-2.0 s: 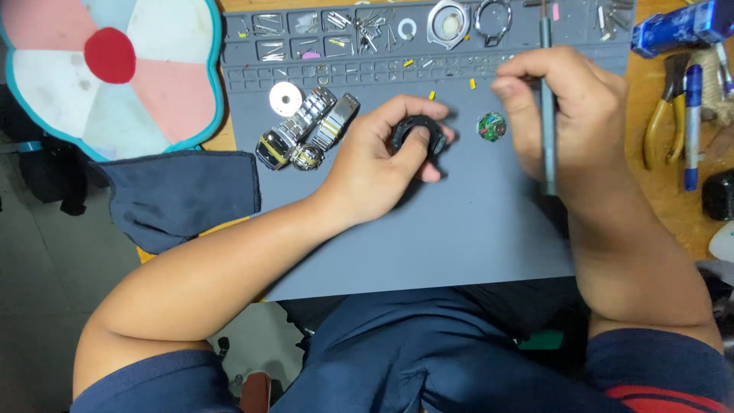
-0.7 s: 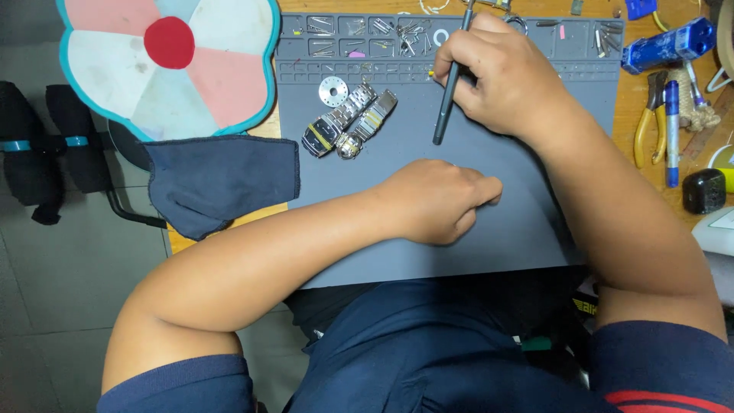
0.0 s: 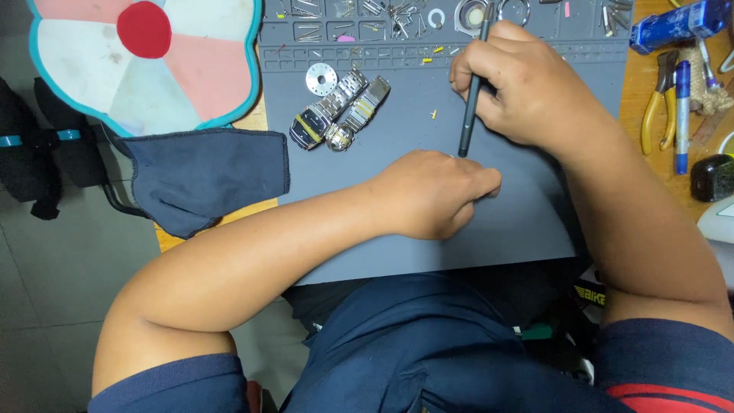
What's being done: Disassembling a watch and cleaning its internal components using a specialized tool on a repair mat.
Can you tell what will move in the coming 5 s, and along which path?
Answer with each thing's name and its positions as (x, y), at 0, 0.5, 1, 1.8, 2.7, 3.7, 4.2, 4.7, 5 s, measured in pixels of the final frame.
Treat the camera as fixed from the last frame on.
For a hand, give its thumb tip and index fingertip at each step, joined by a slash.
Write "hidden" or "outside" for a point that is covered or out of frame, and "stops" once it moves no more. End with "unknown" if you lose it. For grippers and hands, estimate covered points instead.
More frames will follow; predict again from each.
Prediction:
grey precision screwdriver: (475, 87) (456, 75) (464, 105) (468, 73) (470, 67) (477, 82) (494, 79) (663, 112) (589, 115)
small yellow watch button: (434, 114) (434, 114) (433, 116) (439, 97) (437, 52) (439, 62) stops
small screwdriver bit: hidden hidden hidden hidden hidden hidden hidden (546, 67) (487, 102)
left hand: (461, 203)/(480, 196) (460, 200)/(479, 194) (467, 214)/(476, 202) (469, 218)/(477, 207) (466, 209)/(477, 208) (465, 216)/(478, 204) (468, 210)/(487, 199) (469, 104)/(491, 74) (462, 96)/(487, 68)
right hand: (490, 88)/(465, 85) (458, 58)/(455, 53) (448, 109)/(454, 101) (443, 62)/(461, 52) (448, 40)/(463, 40) (457, 65)/(470, 74) (473, 71)/(487, 68) (601, 80)/(561, 70) (518, 110)/(516, 101)

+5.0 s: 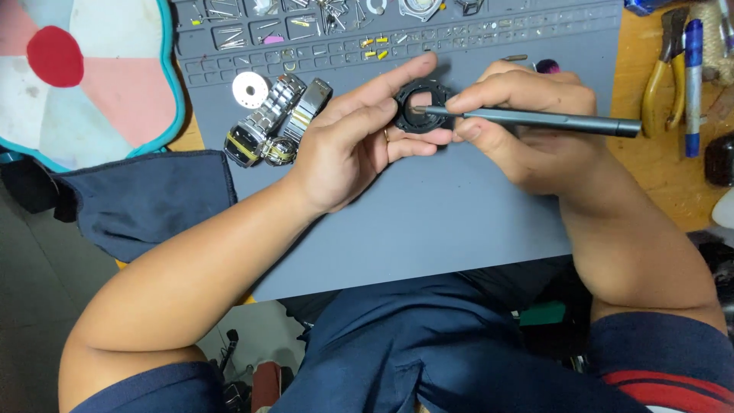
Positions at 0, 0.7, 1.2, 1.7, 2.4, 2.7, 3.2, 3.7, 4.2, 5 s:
grey precision screwdriver: (539, 119) (549, 86) (432, 170) (507, 79) (624, 56) (525, 116) (495, 153) (586, 109) (535, 88) (491, 113)
black watch case: (422, 106) (424, 101) (429, 106) (438, 158) (422, 117) (412, 125) (420, 136) (408, 136) (414, 147) hidden
round green watch movement: (479, 102) (479, 102) (479, 102) (479, 102) (479, 102) (479, 102) (479, 102) (479, 102) (479, 102) (456, 125)
thin dark inner bezel ring: hidden (402, 148) (406, 151) (454, 54) outside stops
small screwdriver bit: (422, 109) (431, 132) hidden hidden hidden (479, 19) (456, 60) (489, 35) (517, 13) (466, 30)
left hand: (394, 104)/(429, 63) (409, 113)/(428, 61) (397, 101)/(434, 71) (436, 159)/(462, 129) (401, 125)/(435, 80) (399, 118)/(427, 101) (407, 137)/(395, 142) (409, 132)/(380, 128) (399, 163)/(446, 147) (379, 129)/(387, 92)
right hand: (458, 116)/(454, 105) (485, 103)/(463, 107) (423, 154)/(415, 173) (468, 38)/(481, 37) (534, 25)/(517, 11) (461, 121)/(476, 84) (435, 167)/(458, 132) (592, 111)/(539, 68) (487, 109)/(504, 78) (460, 144)/(463, 109)

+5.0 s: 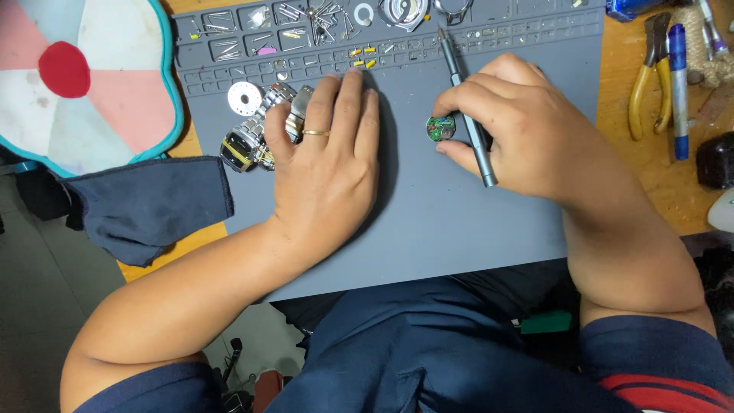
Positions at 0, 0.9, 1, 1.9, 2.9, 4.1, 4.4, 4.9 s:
grey precision screwdriver: (469, 115) (548, 45) (574, 42) (608, 52) (529, 38) (471, 153) (464, 160) (544, 143)
small screwdriver bit: (442, 36) hidden hidden hidden (497, 6) (490, 1) stops
small screwdriver bit: (493, 64) (493, 64) (493, 64) (493, 64) (493, 64) (432, 131) (424, 141) (405, 113)
left hand: (360, 131)/(367, 96) (423, 215)/(443, 205) (422, 215)/(447, 206) (424, 177)/(409, 179) (438, 207)/(426, 181) (423, 165)/(426, 125) (420, 156)/(418, 145) (387, 120)/(388, 109)
right hand: (442, 145)/(442, 111) (488, 60)/(481, 61) (498, 49)/(488, 45) (496, 105)/(481, 109) (511, 1)/(531, 5) (434, 128)/(452, 131) (427, 135)/(445, 138) (458, 133)/(453, 114)

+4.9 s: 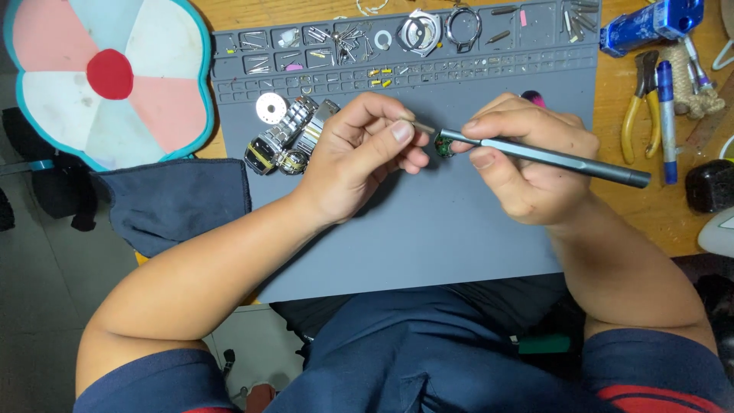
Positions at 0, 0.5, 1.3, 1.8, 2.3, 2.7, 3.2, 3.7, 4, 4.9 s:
grey precision screwdriver: (545, 157) (542, 147) (533, 108) (536, 119) (524, 126) (525, 125) (526, 140) (505, 150) (501, 148) (489, 156)
small screwdriver bit: (422, 127) (427, 135) (474, 116) (461, 129) (449, 123) (455, 125) (446, 138) hidden hidden hidden
left hand: (406, 132)/(407, 123) (416, 148)/(415, 137) (443, 197)/(454, 163) (445, 204)/(439, 175) (443, 212)/(457, 171) (448, 212)/(446, 153) stops
right hand: (469, 146)/(466, 129) (473, 154)/(463, 124) (488, 101)/(494, 116) (488, 114)/(493, 125) (499, 124)/(501, 118) (481, 129)/(498, 113) (484, 146)/(493, 129) (462, 162)/(475, 140) (459, 162)/(472, 142) (439, 176)/(463, 140)

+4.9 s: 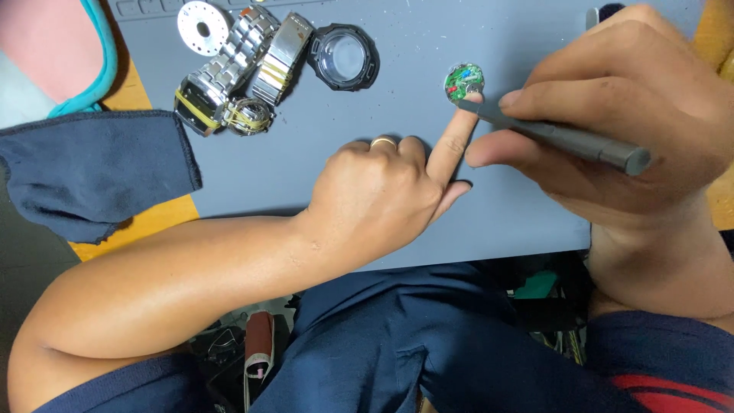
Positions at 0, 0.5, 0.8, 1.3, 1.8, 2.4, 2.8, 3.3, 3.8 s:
grey precision screwdriver: (556, 135) (555, 113) (558, 114) (553, 115) (557, 108) (555, 114) (578, 104) (573, 104) (576, 83)
right hand: (468, 161)/(512, 101) (502, 123)/(559, 30) (510, 141)/(509, 72) (513, 142)/(530, 62) (513, 138)/(540, 60) (509, 126)/(565, 37) (512, 116)/(537, 49) (507, 115)/(559, 28) (510, 102)/(570, 20)

